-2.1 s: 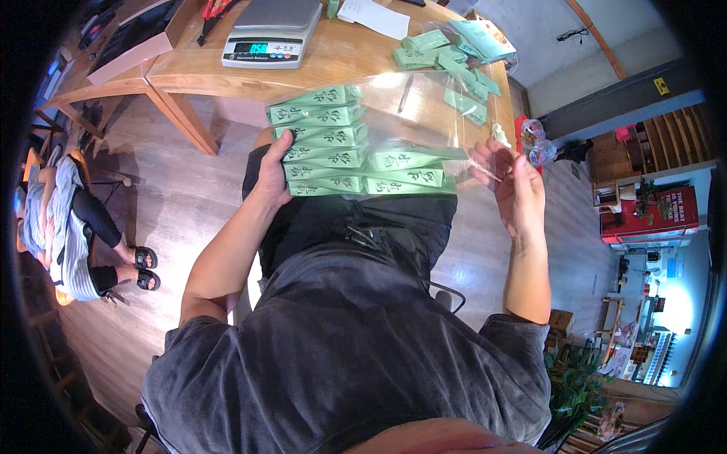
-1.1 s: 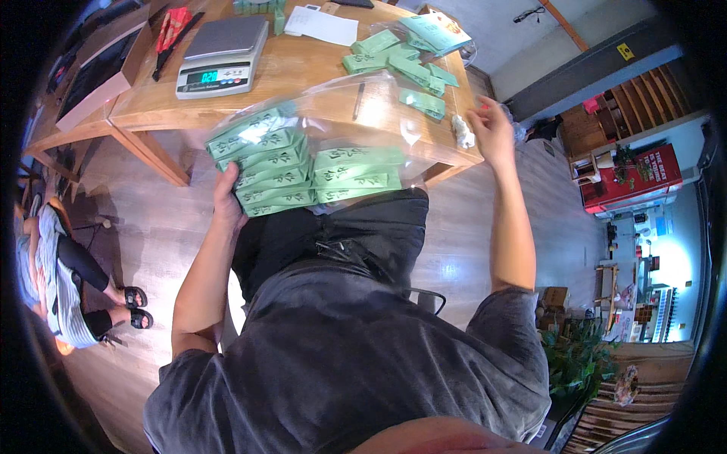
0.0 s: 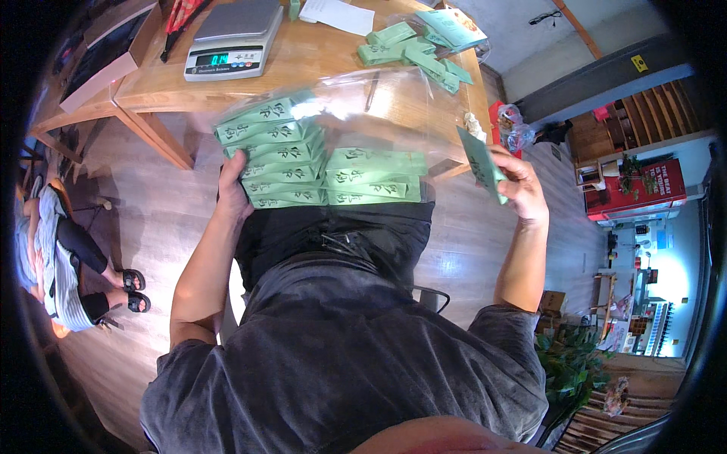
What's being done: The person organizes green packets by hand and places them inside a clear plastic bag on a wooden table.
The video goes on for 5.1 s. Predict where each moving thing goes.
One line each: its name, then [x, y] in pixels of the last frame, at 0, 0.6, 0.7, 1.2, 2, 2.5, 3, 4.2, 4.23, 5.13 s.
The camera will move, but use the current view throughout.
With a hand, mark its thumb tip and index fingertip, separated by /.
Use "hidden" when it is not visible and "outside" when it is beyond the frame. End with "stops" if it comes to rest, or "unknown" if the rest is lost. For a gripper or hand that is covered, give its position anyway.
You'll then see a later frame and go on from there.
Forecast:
clear plastic bag of green packets: [324, 145] [326, 151] [330, 150] [337, 165] [339, 172] [334, 151] stops
green tea packet: [482, 165] [486, 181] [475, 187] [424, 178] [370, 196] [369, 159] [366, 161] [361, 161] [362, 160] [363, 167]
green tea packet: [433, 68] [433, 68] [433, 68] [433, 68] [433, 68] [433, 68] [433, 68] [454, 72] [456, 80] [468, 177]
left hand: [238, 151]/[261, 134] [241, 152]/[264, 134] [244, 152]/[267, 137] [257, 154]/[280, 139] [260, 154]/[286, 141] [247, 152]/[276, 137] [245, 152]/[274, 137] [238, 163]/[260, 143] [238, 161]/[260, 142] [245, 155]/[267, 137]
right hand: [497, 188]/[480, 152] [506, 181]/[484, 172] [502, 186]/[479, 175] [453, 168]/[442, 164] [420, 190]/[403, 171] [499, 159]/[434, 145] [488, 163]/[444, 148] [441, 88]/[453, 75] [443, 100]/[454, 84] [456, 211]/[467, 162]

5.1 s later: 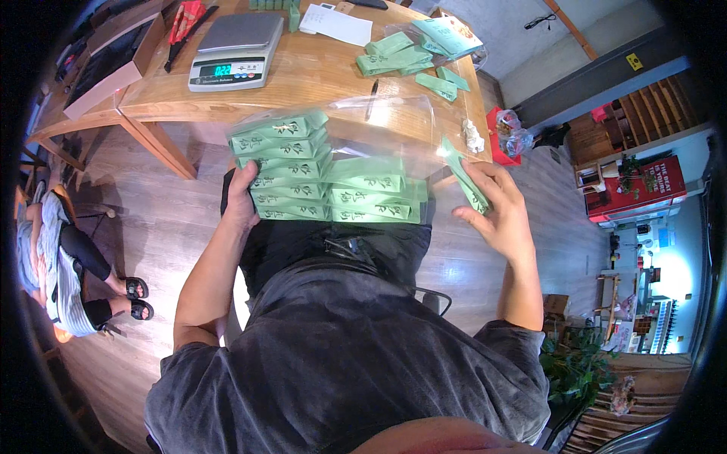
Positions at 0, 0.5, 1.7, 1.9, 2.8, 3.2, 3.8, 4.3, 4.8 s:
clear plastic bag of green packets: [332, 162] [345, 186] [337, 179] [338, 180] [340, 177] [342, 181] [341, 180] [342, 179] [347, 182]
green tea packet: [365, 174] [376, 197] [368, 190] [369, 190] [368, 188] [369, 190] [368, 188] [363, 183] [377, 197]
green tea packet: [463, 177] [433, 177] [427, 171] [443, 189] [488, 181] [499, 179] [475, 188] [446, 194] [400, 175]
left hand: [250, 163]/[271, 146] [274, 166]/[292, 156] [259, 165]/[281, 150] [260, 166]/[283, 150] [258, 161]/[287, 154] [260, 164]/[289, 156] [260, 163]/[290, 157] [261, 166]/[288, 153] [266, 169]/[294, 153]
right hand: [455, 213]/[465, 166] [440, 204]/[459, 166] [464, 174]/[450, 159] [472, 201]/[451, 182] [514, 185]/[496, 146] [484, 196]/[517, 152] [460, 212]/[490, 170] [431, 225]/[452, 171] [443, 190]/[457, 151]

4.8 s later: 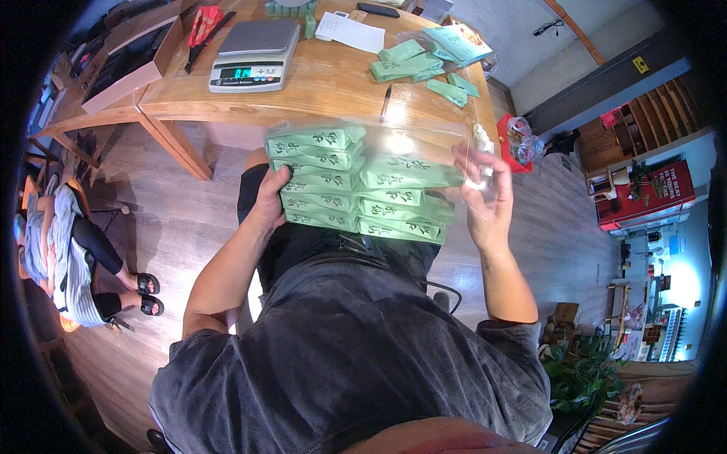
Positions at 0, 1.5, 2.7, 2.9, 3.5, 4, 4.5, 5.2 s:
clear plastic bag of green packets: [361, 182] [351, 122] [340, 93] [338, 92] [344, 90] [355, 83] [347, 88] [349, 88]
green tea packet: [411, 174] [385, 132] hidden hidden hidden hidden hidden hidden
green tea packet: [448, 92] [448, 92] [448, 92] [448, 92] [448, 92] [443, 89] [461, 129] [399, 152]
pen: [385, 104] [385, 104] [385, 104] [385, 104] [400, 92] [418, 101] stops
left hand: [284, 167]/[311, 153] [302, 84]/[317, 99] [328, 135]/[342, 98] [324, 133]/[338, 99] [317, 128]/[334, 96] [357, 151]/[370, 114] [355, 162]/[375, 124] [367, 132]/[363, 127]
right hand: [452, 187]/[465, 150] [409, 142]/[402, 128] [414, 145]/[415, 133] [431, 94]/[428, 88] [399, 105]/[396, 98] [444, 99]/[448, 77] [452, 130]/[476, 121] [407, 152]/[409, 150]

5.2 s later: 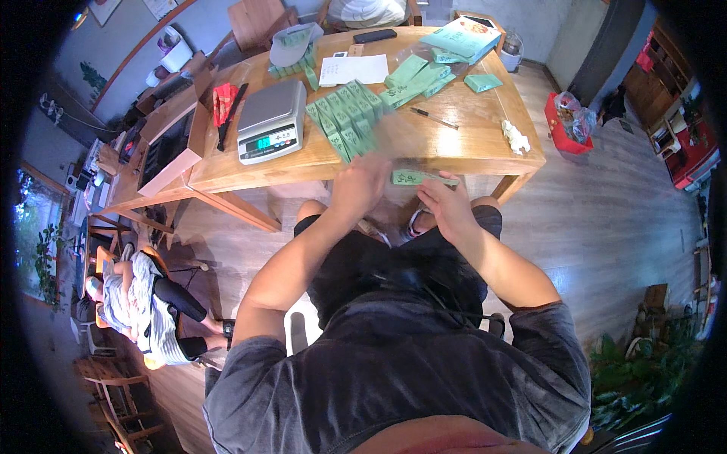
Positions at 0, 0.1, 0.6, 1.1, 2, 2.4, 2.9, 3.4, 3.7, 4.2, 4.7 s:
green tea packet: [423, 178] [417, 177] [412, 190] [412, 191] [409, 165] [398, 154] [393, 153] [381, 138] [390, 141] [379, 135] hidden
left hand: [387, 167]/[384, 162] [387, 167]/[383, 162] [388, 167]/[385, 161] [385, 163]/[381, 160] [386, 163]/[383, 160] [383, 162]/[380, 160] [387, 166]/[386, 162] [391, 167]/[388, 162] [391, 168]/[387, 163] [389, 161]/[389, 149] [377, 147]/[384, 128]
right hand: [431, 175]/[438, 171] [431, 171]/[431, 169] [411, 171]/[406, 168] [414, 201]/[403, 184] [411, 186]/[411, 157] [402, 164]/[406, 157] [411, 158]/[407, 151] [394, 171]/[396, 140] [402, 166]/[407, 142] [396, 166]/[386, 139] [396, 167]/[392, 147]

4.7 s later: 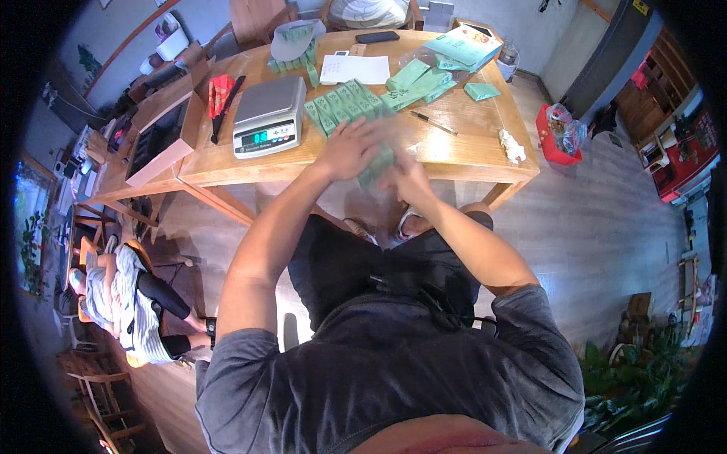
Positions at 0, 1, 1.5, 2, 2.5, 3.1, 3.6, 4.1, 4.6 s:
green tea packet: [480, 91] [484, 89] [486, 95] [452, 189] [429, 185] [413, 170] [393, 153] [381, 139] hidden
left hand: [376, 149]/[383, 131] [380, 155]/[384, 134] [394, 180]/[397, 147] [394, 165]/[388, 147] [381, 182]/[379, 166] [381, 165]/[377, 163] [382, 170]/[378, 163] [382, 170]/[380, 163] [374, 142]/[380, 128]
right hand: [393, 170]/[390, 150] [462, 100]/[469, 87] [485, 88]/[490, 82] [456, 171]/[444, 164] [441, 186]/[435, 170] [418, 191]/[418, 173] [405, 175]/[401, 160] [398, 171]/[383, 141] [387, 169]/[383, 138]

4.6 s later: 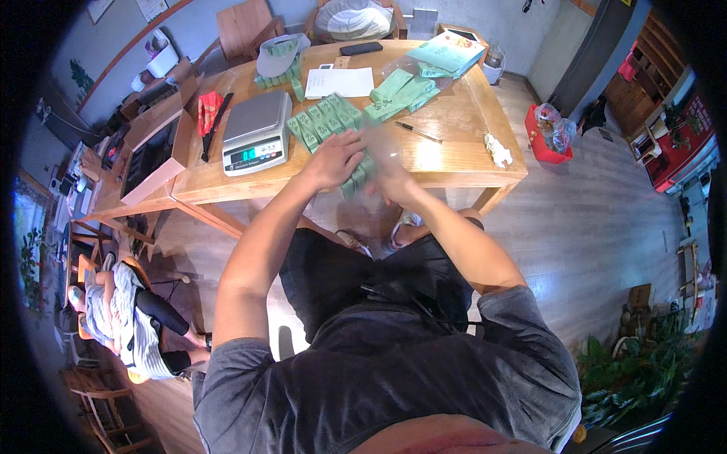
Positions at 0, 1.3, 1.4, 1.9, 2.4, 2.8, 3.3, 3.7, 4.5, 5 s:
green tea packet: [392, 102] [384, 106] [381, 104] [448, 162] [416, 190] [408, 178] [390, 167] [382, 159] [368, 150] hidden
left hand: [361, 154]/[367, 139] [377, 172]/[371, 145] [386, 191]/[376, 151] [387, 183]/[382, 165] [383, 170]/[378, 163] [382, 176]/[377, 164] [383, 176]/[377, 162] [380, 180]/[376, 163] [358, 151]/[359, 134] [360, 154]/[366, 134]
right hand: [376, 180]/[371, 149] [390, 115]/[369, 96] [391, 113]/[371, 91] [446, 165]/[462, 131] [427, 187]/[429, 180] [424, 172]/[416, 175] [401, 169]/[396, 167] [382, 176]/[385, 155] [375, 165]/[371, 129] [408, 176]/[403, 169]

